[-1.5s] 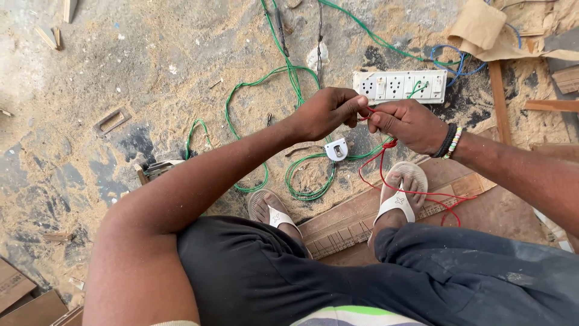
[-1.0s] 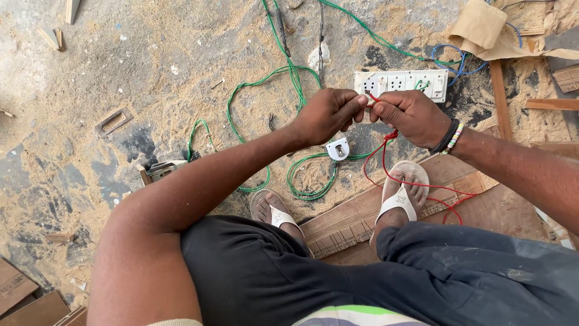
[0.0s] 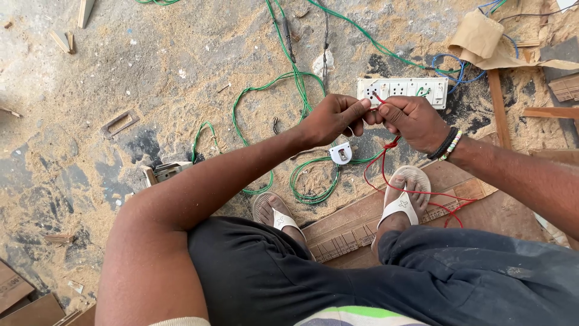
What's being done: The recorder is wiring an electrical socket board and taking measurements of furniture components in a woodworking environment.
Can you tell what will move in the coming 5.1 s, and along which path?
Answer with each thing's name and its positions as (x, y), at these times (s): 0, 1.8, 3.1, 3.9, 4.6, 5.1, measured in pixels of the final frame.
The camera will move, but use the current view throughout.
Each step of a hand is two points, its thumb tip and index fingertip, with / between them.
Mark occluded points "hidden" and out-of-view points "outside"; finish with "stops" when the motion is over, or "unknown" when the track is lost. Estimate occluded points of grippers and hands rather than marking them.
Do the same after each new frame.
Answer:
red electrical wire: (390, 146) (521, 131) (425, 126) (428, 127) (424, 136) (427, 137)
left hand: (367, 99)/(365, 125) (505, 237)/(499, 206) (429, 173)/(419, 167) (435, 175)/(425, 172) stops

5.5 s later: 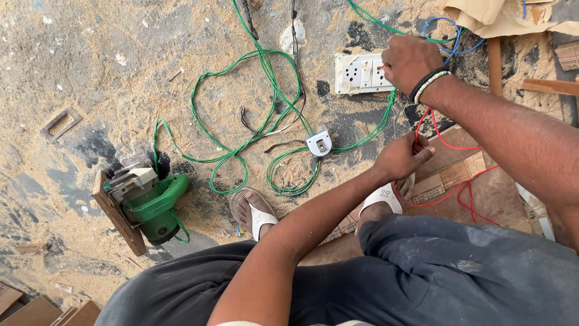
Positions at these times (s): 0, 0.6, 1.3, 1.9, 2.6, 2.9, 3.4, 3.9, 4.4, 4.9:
red electrical wire: (429, 110) (427, 111) (430, 111) (430, 109) (424, 112) (428, 105) (423, 117) (425, 104) (410, 105) (410, 105)
left hand: (433, 152)/(423, 147) (437, 149)/(425, 144) (435, 146)/(425, 142) (434, 138)/(423, 135) (435, 139)/(423, 139) (433, 140)/(421, 140) (433, 142)/(420, 138) (384, 103)/(373, 109) (368, 98)/(355, 107) (376, 102)/(364, 113)
right hand: (384, 70)/(390, 68) (381, 73)/(386, 69) (386, 66)/(393, 65) (391, 68)/(399, 64) (392, 73)/(398, 67) (400, 75)/(405, 77) (387, 81)/(395, 76) (388, 77)/(394, 69) (393, 70)/(392, 40) (388, 88)/(394, 57)

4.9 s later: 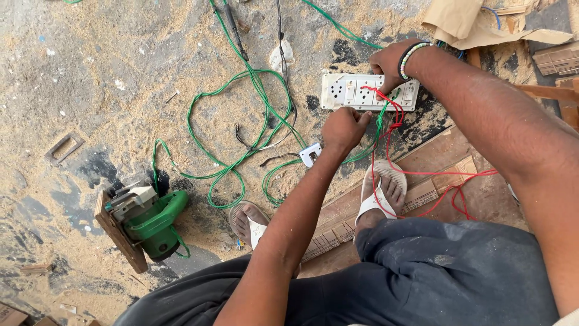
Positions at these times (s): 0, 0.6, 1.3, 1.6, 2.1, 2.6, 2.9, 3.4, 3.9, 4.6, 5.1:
red electrical wire: (396, 125) (396, 125) (396, 125) (396, 125) (390, 124) (394, 121) (409, 96) (445, 118) (461, 121) (470, 120) (477, 128)
left hand: (370, 116)/(359, 127) (368, 118)/(356, 131) (350, 115)/(341, 83) (350, 121)/(344, 89) (353, 117)/(343, 89) (350, 111)/(349, 58) (348, 111)/(346, 59) (368, 90)/(361, 60) (368, 104)/(363, 78) (369, 102)/(363, 71) (421, 70)/(417, 55)
right hand: (380, 102)/(385, 72) (382, 93)/(385, 77) (380, 89)/(383, 73) (380, 87)/(382, 72) (368, 90)/(385, 83) (376, 88)/(381, 86) (401, 49)/(412, 51) (448, 61)/(449, 62) (458, 74)/(459, 74) (454, 67)/(453, 69) (442, 64)/(438, 63)

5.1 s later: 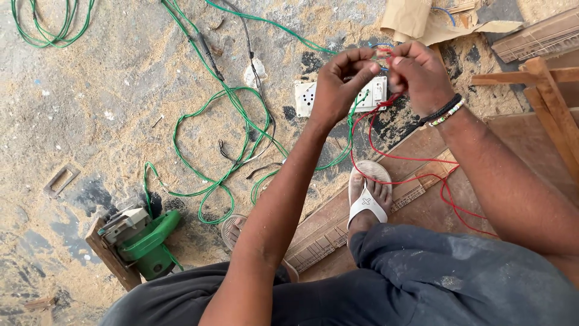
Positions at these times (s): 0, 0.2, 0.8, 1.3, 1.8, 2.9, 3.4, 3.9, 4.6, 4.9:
red electrical wire: (387, 103) (402, 113) (378, 126) (369, 116) (372, 120) (384, 126) (394, 125) (394, 122) (394, 123) (386, 123)
green wire with white bulb holder: (324, 167) (291, 161) (303, 163) (303, 196) stops
left hand: (372, 67)/(369, 55) (361, 97)/(349, 83) (291, 78)/(292, 77) (344, 76)/(348, 66) (354, 81)/(351, 87) (356, 84)/(354, 87) (361, 84)/(359, 85) (331, 113)/(321, 78) (331, 117)/(318, 81) (330, 117)/(317, 82)
right hand: (395, 60)/(393, 60) (390, 79)/(406, 73) (369, 92)/(387, 88) (366, 72)/(362, 85) (377, 63)/(374, 75) (361, 86)/(362, 90) (362, 95)/(367, 91) (371, 87)/(377, 84) (365, 89)/(376, 87) (364, 83)/(379, 83)

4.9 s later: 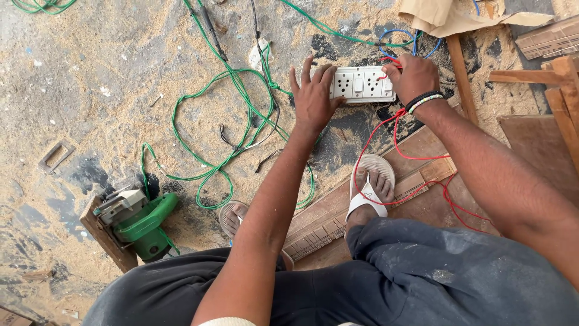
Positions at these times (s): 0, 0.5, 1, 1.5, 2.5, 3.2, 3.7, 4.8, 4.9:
right hand: (381, 69)/(397, 70) (382, 77)/(386, 75) (377, 78)/(390, 76) (377, 80)/(391, 77) (375, 81)/(383, 79) (370, 82)/(379, 77) (373, 82)/(380, 82) (382, 84)/(390, 81) (381, 82)/(389, 79)

